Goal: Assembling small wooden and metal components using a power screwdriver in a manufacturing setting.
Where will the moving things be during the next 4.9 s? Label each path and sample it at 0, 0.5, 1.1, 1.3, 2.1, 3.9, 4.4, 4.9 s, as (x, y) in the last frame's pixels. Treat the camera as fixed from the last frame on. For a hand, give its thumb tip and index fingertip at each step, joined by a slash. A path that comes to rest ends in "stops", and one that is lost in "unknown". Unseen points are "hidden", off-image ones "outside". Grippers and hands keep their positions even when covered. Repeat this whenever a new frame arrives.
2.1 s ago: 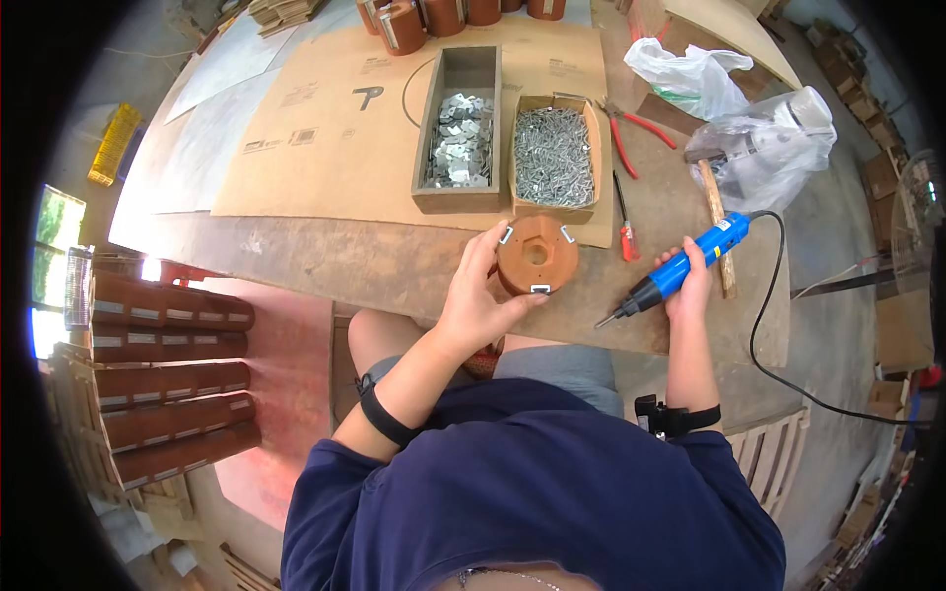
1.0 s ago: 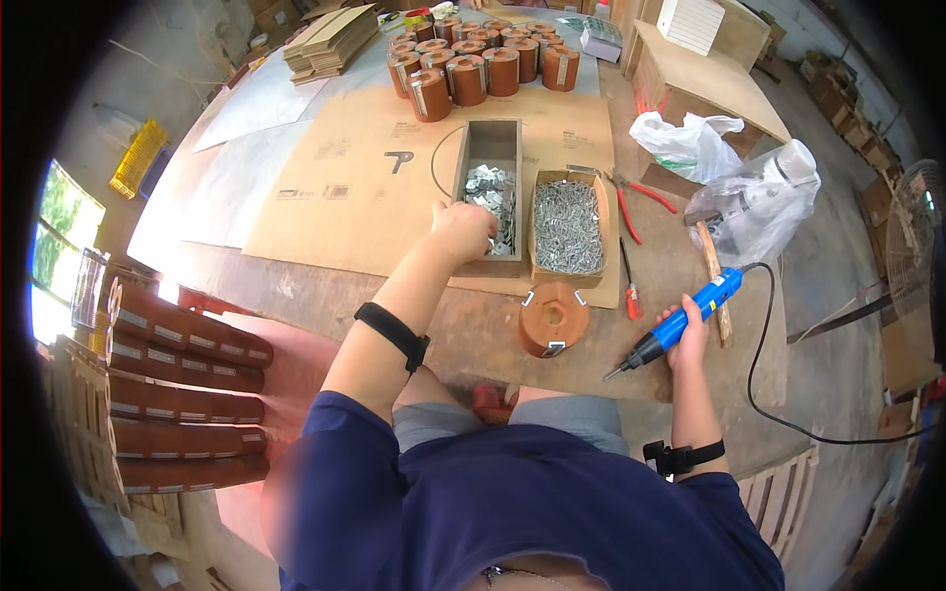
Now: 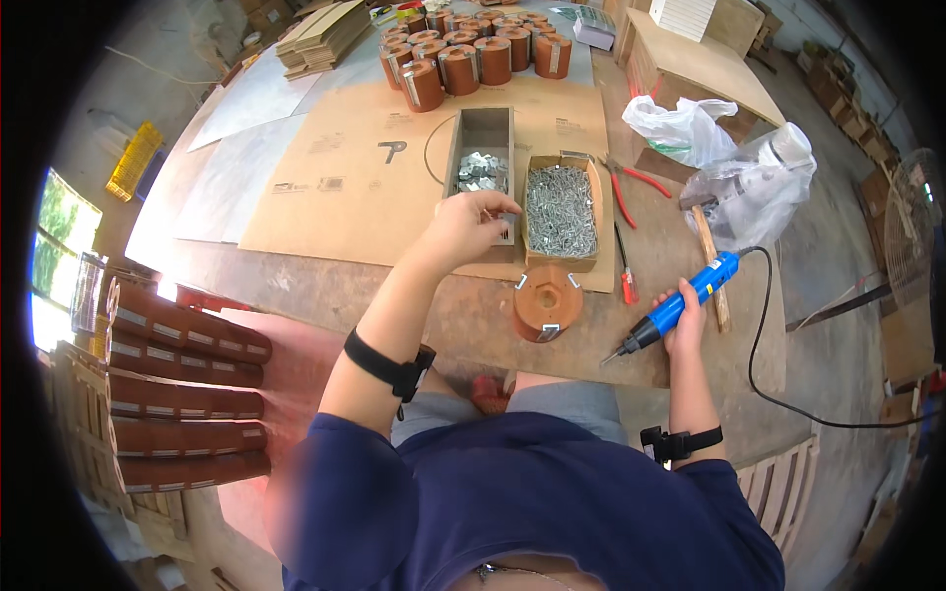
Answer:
blue electric screwdriver: (681, 303) (680, 302) (680, 304) (679, 304) (679, 303) (763, 267) (743, 284) (746, 287)
small silver screw: hidden hidden hidden hidden hidden (561, 315) (543, 325) (550, 325)
left hand: (504, 225)/(506, 219) (540, 322)/(552, 318) (544, 338)/(541, 310) (543, 337)/(544, 314) (543, 310)/(538, 267) (551, 317)/(550, 306) (544, 334)/(542, 323) (548, 332)/(546, 328)
right hand: (683, 280)/(681, 287) (681, 279)/(679, 286) (683, 280)/(679, 287) (682, 279)/(679, 286) (681, 280)/(678, 286) (784, 245)/(772, 190) (768, 272)/(757, 193) (752, 279)/(763, 195)

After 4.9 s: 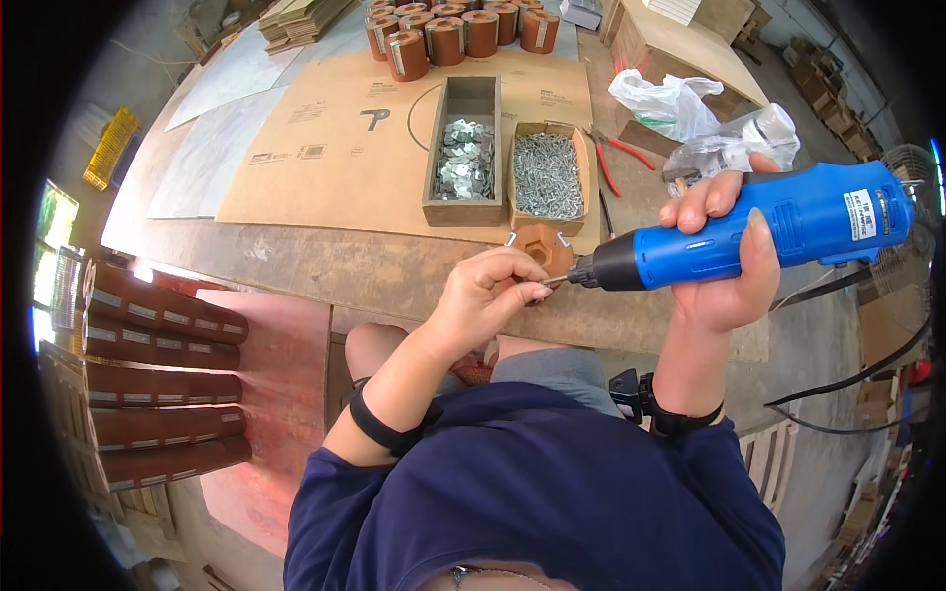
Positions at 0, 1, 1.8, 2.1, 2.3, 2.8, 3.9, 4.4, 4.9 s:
blue electric screwdriver: (746, 232) (688, 146) (634, 120) (629, 119) (629, 123) (635, 126) (688, 263) (674, 272) (678, 274)
brown wooden cylinder: (541, 256) (541, 256) (542, 264) (542, 263) (543, 263) (543, 261) (517, 259) (539, 262) (533, 259)
small metal plate: (540, 286) (540, 286) (540, 286) (542, 283) (541, 284) (539, 281) hidden (518, 248) (513, 240)
left hand: (541, 290)/(538, 285) (521, 283)/(539, 268) (551, 300)/(539, 262) (547, 299)/(536, 263) (549, 303)/(537, 268) (549, 301)/(535, 268) (501, 297)/(513, 261) (546, 300)/(534, 269) (496, 185)/(482, 175)
right hand: (753, 222)/(759, 149) (593, 181)/(624, 120) (556, 170)/(578, 123) (554, 169)/(573, 129) (552, 171)/(571, 133) (559, 174)/(578, 132) (688, 241)/(685, 244) (685, 252)/(677, 254) (686, 256)/(676, 259)

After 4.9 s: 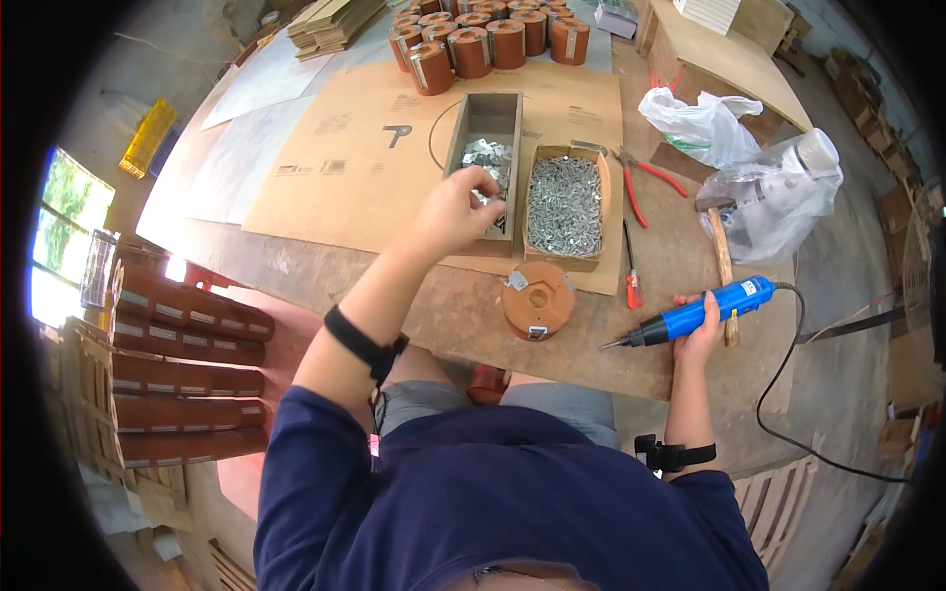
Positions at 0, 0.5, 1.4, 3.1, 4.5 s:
small metal plate: hidden hidden (529, 285) (537, 324) (533, 327)
left hand: (507, 216)/(494, 203) (476, 210)/(469, 204) (520, 278)/(534, 265) (532, 335)/(534, 313) (558, 218)/(556, 214)

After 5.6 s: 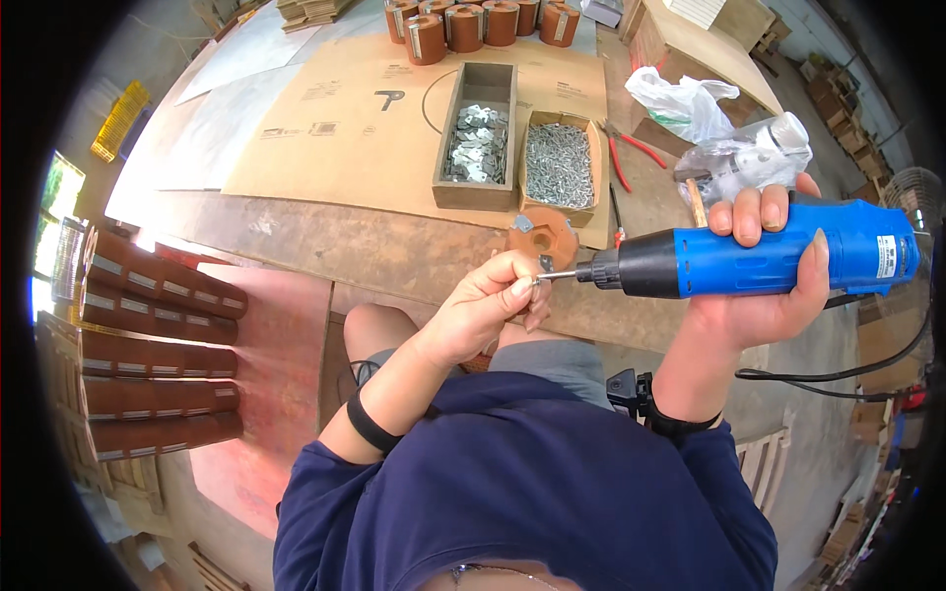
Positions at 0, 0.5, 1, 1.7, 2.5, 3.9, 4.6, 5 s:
blue electric screwdriver: (754, 256) (747, 253) (749, 245) (736, 200) (696, 150) (644, 114) (706, 187) (698, 263)
brown wooden cylinder: (541, 242) (541, 242) (541, 242) (541, 242) (541, 242) (545, 245) (546, 246) (521, 250)
small silver screw: (532, 278) (531, 283) (542, 301) (553, 260) hidden hidden hidden hidden
left hand: (525, 284)/(525, 297) (525, 284)/(526, 300) (540, 307)/(535, 320) (545, 267)/(550, 256) (527, 274)/(550, 252) (554, 288)/(542, 253) (554, 285)/(541, 250) (498, 279)/(515, 243)
right hand: (822, 253)/(797, 168) (813, 251)/(787, 167) (810, 241)/(781, 156) (730, 190)/(725, 121) (607, 168)/(640, 111) (574, 146)/(592, 112) (709, 165)/(704, 141) (709, 239)/(701, 240)

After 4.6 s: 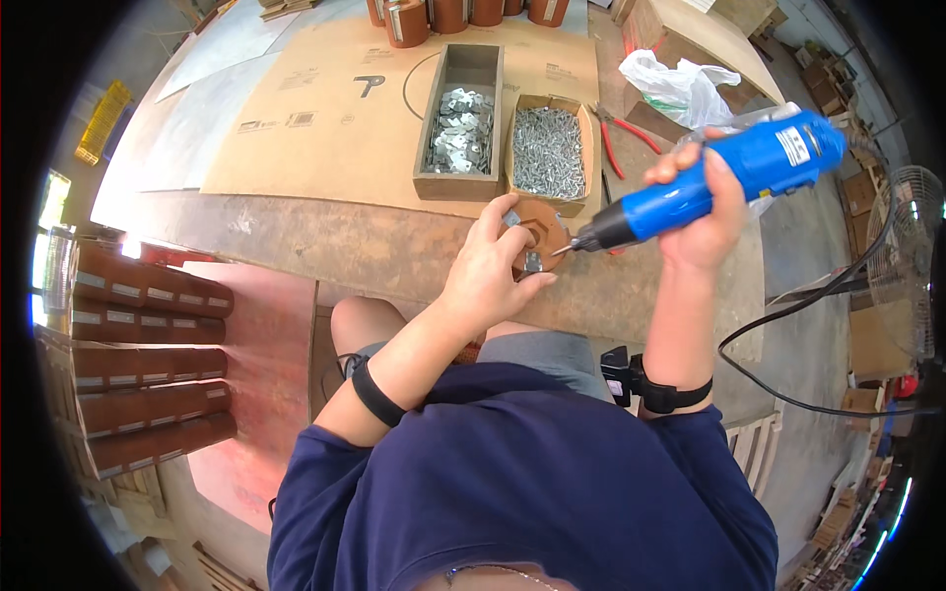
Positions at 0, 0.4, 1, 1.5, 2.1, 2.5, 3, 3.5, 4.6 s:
blue electric screwdriver: (707, 183) (692, 254) (671, 264) (670, 264) (669, 265) (668, 265) (669, 264) (669, 263) hidden
brown wooden cylinder: (534, 239) (507, 244) (517, 246) (523, 246) stops
small metal plate: (511, 219) (508, 210) (540, 233) (549, 235) stops
small metal plate: (532, 262) (516, 247) (493, 227) (501, 226) (501, 226) (501, 226) (501, 226) (501, 226) hidden
left hand: (542, 280)/(528, 244) (483, 275)/(500, 238) (525, 288)/(512, 251) (479, 159)/(467, 154) (448, 157)/(448, 150) (447, 160)/(449, 153) (451, 167)/(456, 162) (475, 163)/(484, 157) (527, 287)/(530, 254)
right hand: (712, 161)/(705, 133) (704, 230)/(695, 230) (685, 243)/(678, 243) stops

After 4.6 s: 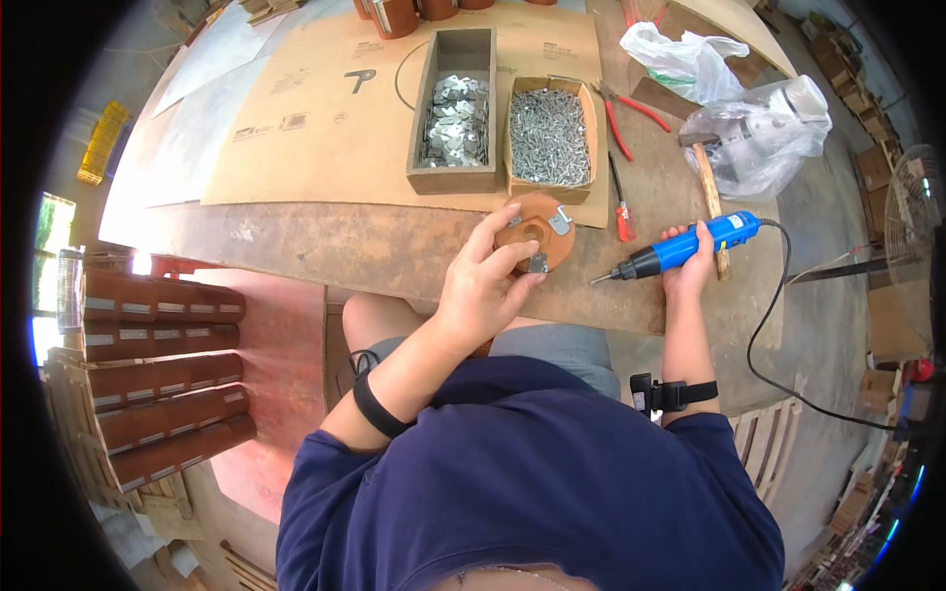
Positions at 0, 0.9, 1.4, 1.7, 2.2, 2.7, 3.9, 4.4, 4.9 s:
blue electric screwdriver: hidden (687, 248) (684, 246) (684, 247) (688, 249) (754, 242) (771, 260) (710, 128) (696, 118)
small silver screw: hidden hidden hidden hidden hidden (532, 282) (548, 271) hidden hidden
left hand: (535, 281)/(536, 247) (538, 283)/(534, 253) (557, 159)/(552, 137) (530, 179)/(533, 165) (556, 155)/(544, 157) (525, 293)/(527, 278) (535, 276)/(540, 262) (520, 270)/(543, 247) (535, 277)/(540, 239)

